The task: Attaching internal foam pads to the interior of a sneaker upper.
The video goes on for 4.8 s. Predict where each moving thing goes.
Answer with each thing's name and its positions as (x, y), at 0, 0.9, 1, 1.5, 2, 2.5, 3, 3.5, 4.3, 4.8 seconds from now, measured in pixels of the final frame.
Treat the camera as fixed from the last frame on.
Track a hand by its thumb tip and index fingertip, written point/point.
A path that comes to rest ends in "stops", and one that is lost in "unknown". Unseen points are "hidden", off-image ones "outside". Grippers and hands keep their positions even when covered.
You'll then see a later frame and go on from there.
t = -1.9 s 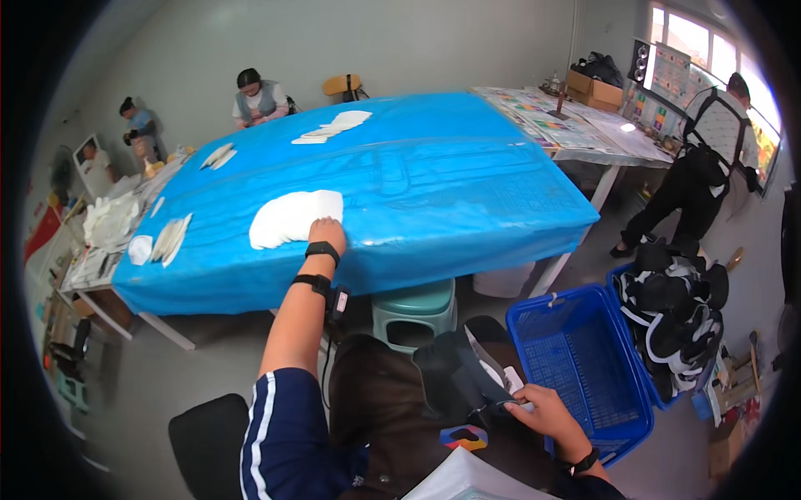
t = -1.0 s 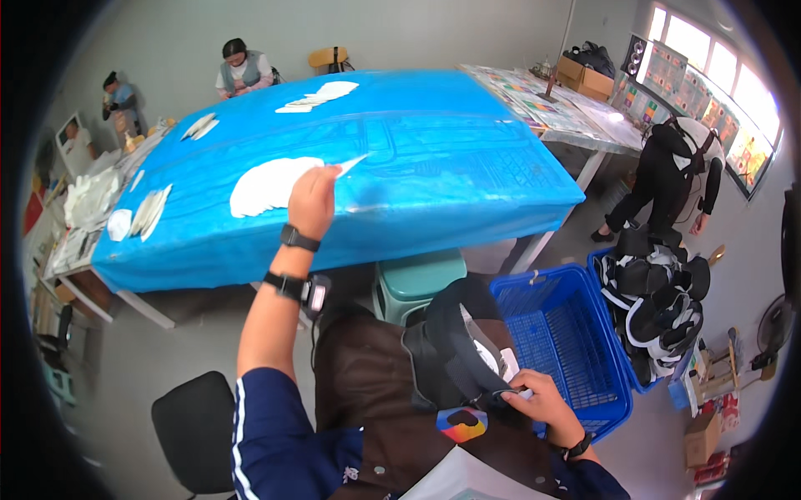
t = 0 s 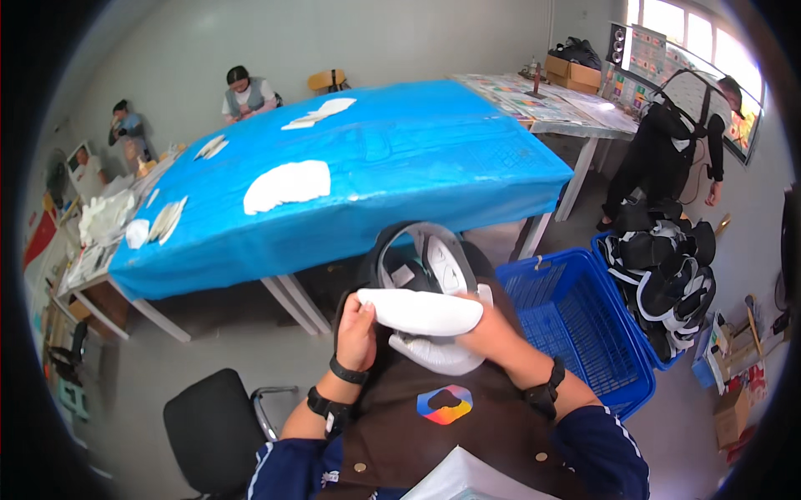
black and gray padded fabric upper with white trim: (428, 281) (433, 321) (428, 326) (437, 328) (437, 291) stops
long white foam pad: (421, 311) (420, 281) (424, 280) (434, 292) (434, 275) (440, 286) (398, 310) (396, 318) (396, 348) (407, 307)
left hand: (369, 300)/(374, 292) (369, 283)/(365, 273) (374, 284)/(364, 271) (395, 291)/(387, 276) (414, 302)/(409, 293) (415, 314)/(415, 263) (410, 313)/(371, 257) (439, 340)/(359, 257) (438, 363)/(420, 296) (426, 328)/(418, 293)
right hand: (446, 323)/(440, 292) (471, 309)/(478, 286) (470, 306)/(477, 283) (483, 311)/(488, 286) (478, 263)/(479, 244) (476, 279)/(491, 268) (458, 347)/(449, 330) (465, 357)/(438, 344) (456, 371)/(438, 352) (438, 337)/(444, 283)

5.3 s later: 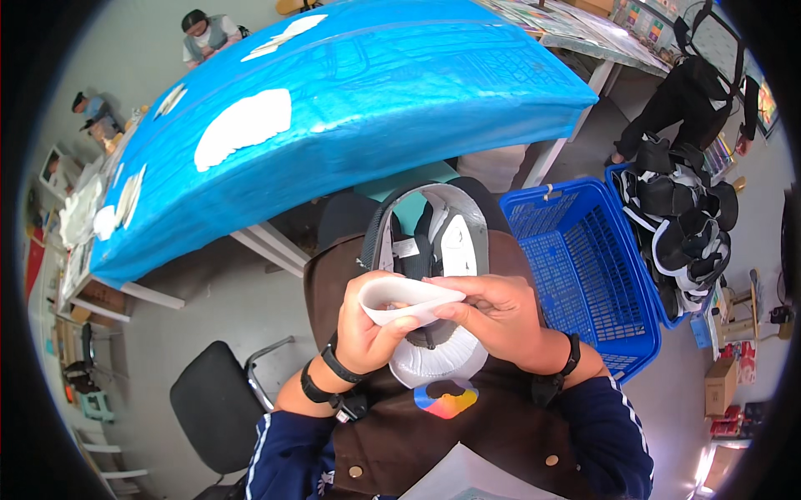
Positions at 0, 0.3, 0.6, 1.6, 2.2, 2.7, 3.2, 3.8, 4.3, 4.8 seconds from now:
black and gray padded fabric upper with white trim: (432, 269) (432, 269) (432, 269) (421, 288) (425, 338) (431, 341) (415, 328) stops
long white foam pad: (398, 297) (401, 298) (407, 254) (415, 184) (414, 204) (416, 217) (445, 205) (633, 158) (541, 158) (458, 271)
left hand: (412, 318)/(391, 274) (413, 315)/(393, 279) (432, 321)/(373, 230) (358, 274)/(357, 233) (361, 307)/(379, 289) (375, 331)/(379, 315) (355, 299)/(341, 251) (316, 263)/(314, 244) (317, 271)/(314, 250) (319, 276)/(318, 258)
right hand: (438, 308)/(428, 277) (440, 305)/(430, 283) (439, 293)/(454, 244) (472, 215)/(475, 219) (477, 229)/(477, 232) (470, 243)/(473, 244) (511, 237)/(511, 233) (650, 213)/(650, 215) (545, 264)/(548, 261) (533, 279)/(539, 277)

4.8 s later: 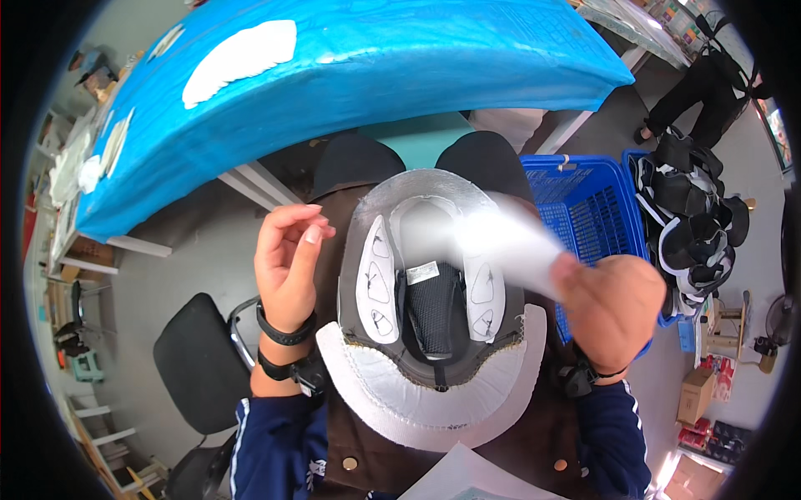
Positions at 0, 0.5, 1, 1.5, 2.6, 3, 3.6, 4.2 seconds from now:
long white foam pad: (488, 237) (498, 244) (597, 127) (520, 243) (429, 257) (535, 109) (462, 233) (554, 147)
left hand: (316, 227)/(317, 205) (314, 223)/(313, 201) (310, 227)/(296, 192) (314, 226)/(282, 184) (324, 264)/(341, 274) (201, 268)/(279, 281) (204, 268)/(276, 285) (218, 262)/(290, 282)
right hand: (573, 261)/(583, 261) (586, 261)/(590, 273) (597, 260)/(601, 260) (618, 288)/(622, 285) (530, 270)/(553, 265) (551, 96)/(583, 119) (537, 133)/(562, 119) (594, 173)/(629, 172)

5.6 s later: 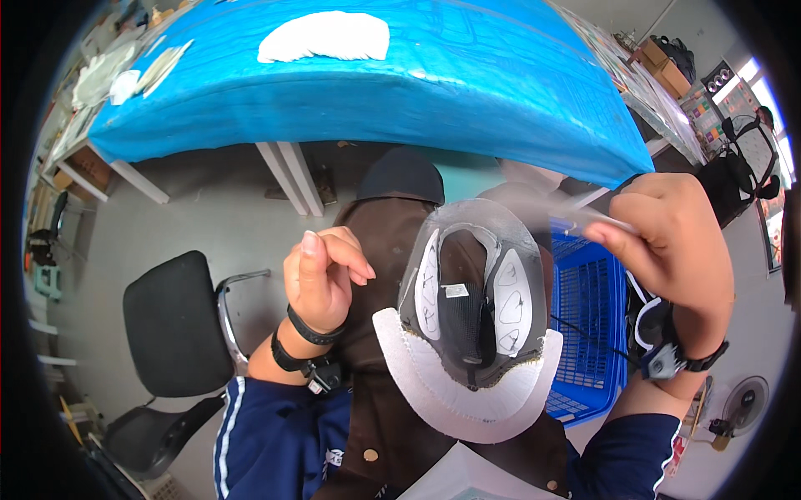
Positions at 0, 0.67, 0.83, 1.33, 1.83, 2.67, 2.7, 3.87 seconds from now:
long white foam pad: (557, 212) (579, 176) (598, 188) (538, 296) (567, 247) (561, 339) (553, 320) (568, 173)
right hand: (591, 227)/(630, 225) (583, 247)/(622, 251) (603, 239)/(639, 252) (605, 274)/(638, 278) (607, 288)/(641, 296) (620, 279)/(648, 293) (618, 280)/(646, 294) (589, 223)/(615, 234)

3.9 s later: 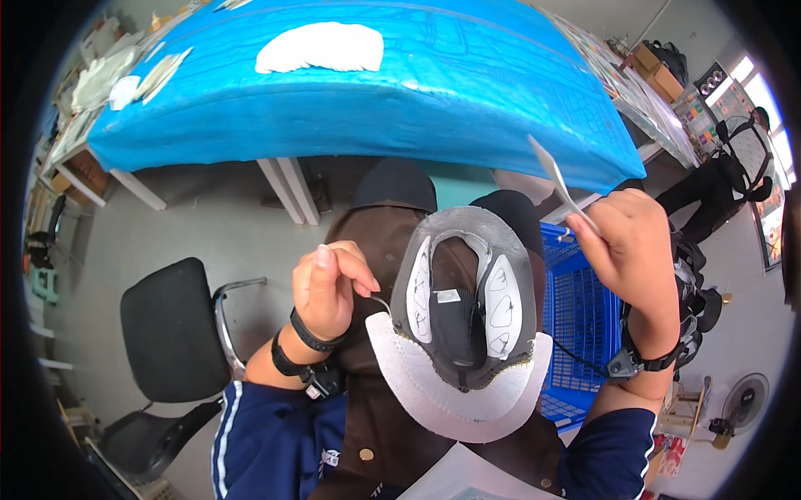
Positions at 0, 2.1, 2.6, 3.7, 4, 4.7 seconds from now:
long white foam pad: (554, 179) (547, 208) (517, 222) (426, 270) (388, 234) (471, 216)
left hand: (315, 245)/(371, 283) (324, 247)/(377, 285) (320, 249)/(373, 287) (382, 267)/(364, 292) (309, 213)/(302, 223) (449, 202)/(469, 202)
right hand: (576, 227)/(603, 237) (596, 238)/(617, 252) (586, 217)/(607, 234) (488, 279)/(479, 284) (497, 294)/(482, 289) (500, 336)/(506, 328)

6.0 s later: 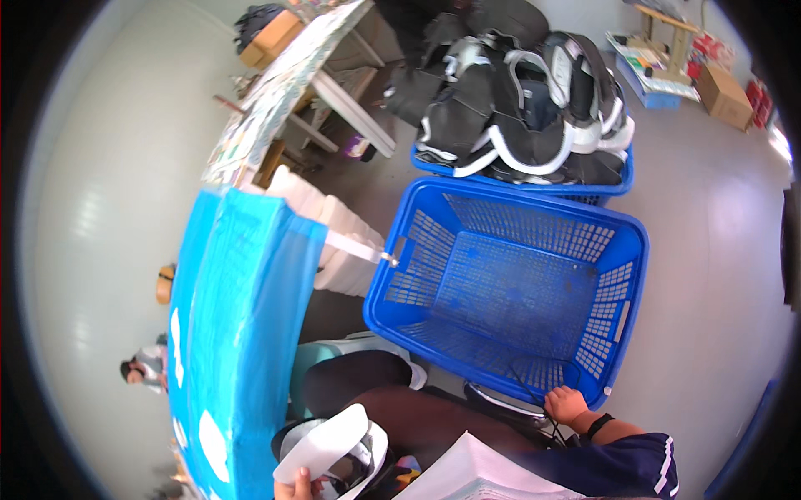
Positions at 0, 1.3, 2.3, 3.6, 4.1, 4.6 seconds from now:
black and gray padded fabric upper with white trim: (344, 469) (344, 469) (361, 491) (372, 492) stops
long white foam pad: (322, 444) (278, 479) (284, 436) (311, 473) (316, 473) (305, 464)
left hand: (304, 470)/(309, 461) outside/(292, 488) (320, 490)/(279, 462) (330, 498)/outside (331, 496)/(326, 497) (330, 495)/(326, 492)
right hand: (545, 398)/(552, 398) (255, 428)/(240, 410) (290, 426)/(293, 425) (337, 468)/(340, 465) (336, 468)/(338, 465) (330, 459)/(336, 456)

